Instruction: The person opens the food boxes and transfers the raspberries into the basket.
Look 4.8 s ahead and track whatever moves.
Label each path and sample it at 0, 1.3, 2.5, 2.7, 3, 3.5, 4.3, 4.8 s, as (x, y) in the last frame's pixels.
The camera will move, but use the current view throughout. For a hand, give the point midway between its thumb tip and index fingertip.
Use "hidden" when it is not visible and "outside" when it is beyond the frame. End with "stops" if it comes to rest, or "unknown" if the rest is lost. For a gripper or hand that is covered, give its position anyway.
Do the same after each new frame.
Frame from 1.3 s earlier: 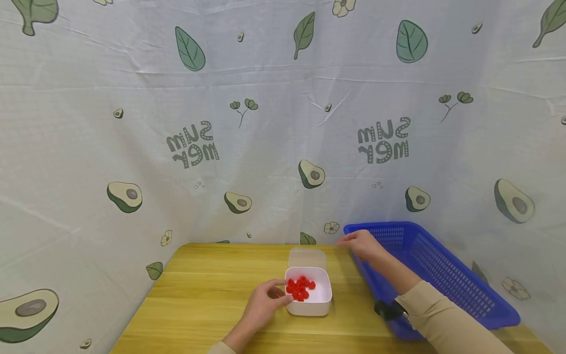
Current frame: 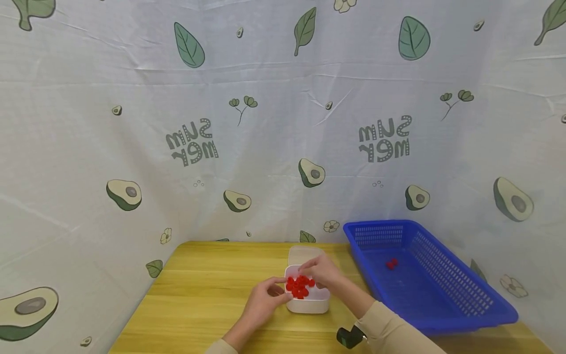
red raspberry: hidden hidden hidden (297, 288) (301, 281) (314, 260) (349, 239) (368, 241)
right hand: (310, 274) (307, 288) (307, 284) (308, 284) (311, 278) (326, 259) (361, 240) (382, 242)

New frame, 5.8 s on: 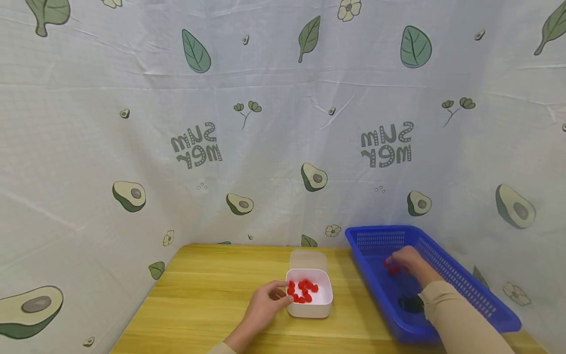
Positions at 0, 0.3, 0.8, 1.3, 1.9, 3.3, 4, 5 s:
red raspberry: (387, 264) (389, 273) (394, 282) stops
right hand: (406, 265) (407, 264) (389, 256) (367, 247) (346, 255) (312, 277) (306, 287) (307, 294)

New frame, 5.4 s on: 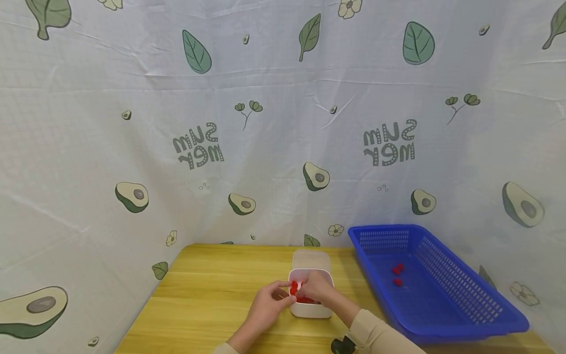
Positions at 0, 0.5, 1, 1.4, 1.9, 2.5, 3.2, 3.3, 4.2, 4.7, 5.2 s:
red raspberry: hidden hidden (301, 290) (306, 275) (326, 255) (356, 244) (383, 255) (385, 256) hidden hidden hidden
right hand: (309, 296) (310, 294) (311, 289) (318, 276) (339, 257) (369, 247) (403, 256) (404, 257) (400, 257) (372, 246) (347, 249)

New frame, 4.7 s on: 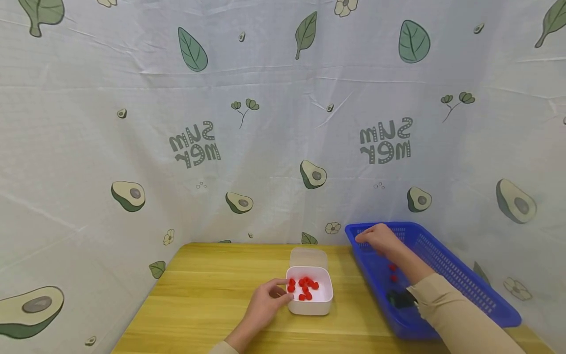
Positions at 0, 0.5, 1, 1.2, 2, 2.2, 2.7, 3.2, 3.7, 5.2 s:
right hand: (368, 244) (344, 246) (327, 259) (322, 265) (307, 279) (306, 281) (305, 284) stops

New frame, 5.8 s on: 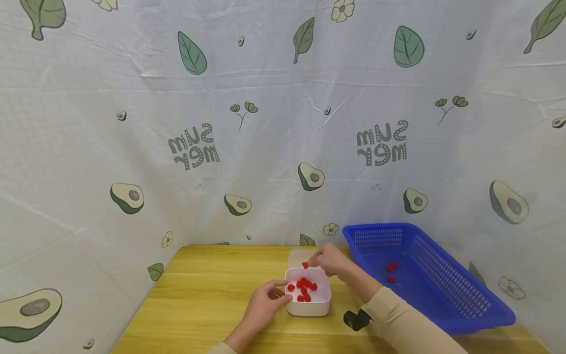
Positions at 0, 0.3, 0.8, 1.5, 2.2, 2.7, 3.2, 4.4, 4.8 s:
red raspberry: (305, 265) (318, 254) (342, 240) (367, 239) (384, 250) hidden hidden hidden (393, 262)
right hand: (320, 267) (332, 256) (356, 244) (387, 243) (407, 253) unknown

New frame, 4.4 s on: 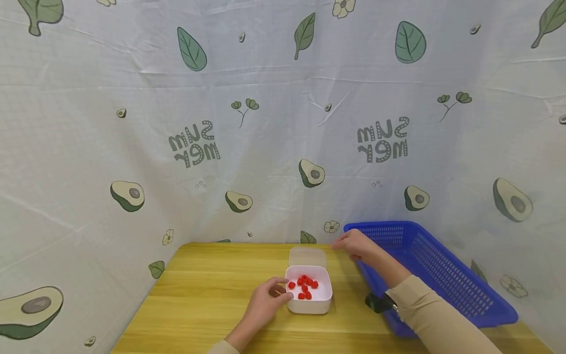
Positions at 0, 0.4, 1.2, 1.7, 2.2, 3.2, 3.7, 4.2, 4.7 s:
right hand: (342, 251) (329, 261) (308, 276) (301, 289) (301, 295) (301, 293) (300, 292) (298, 293) (297, 285)

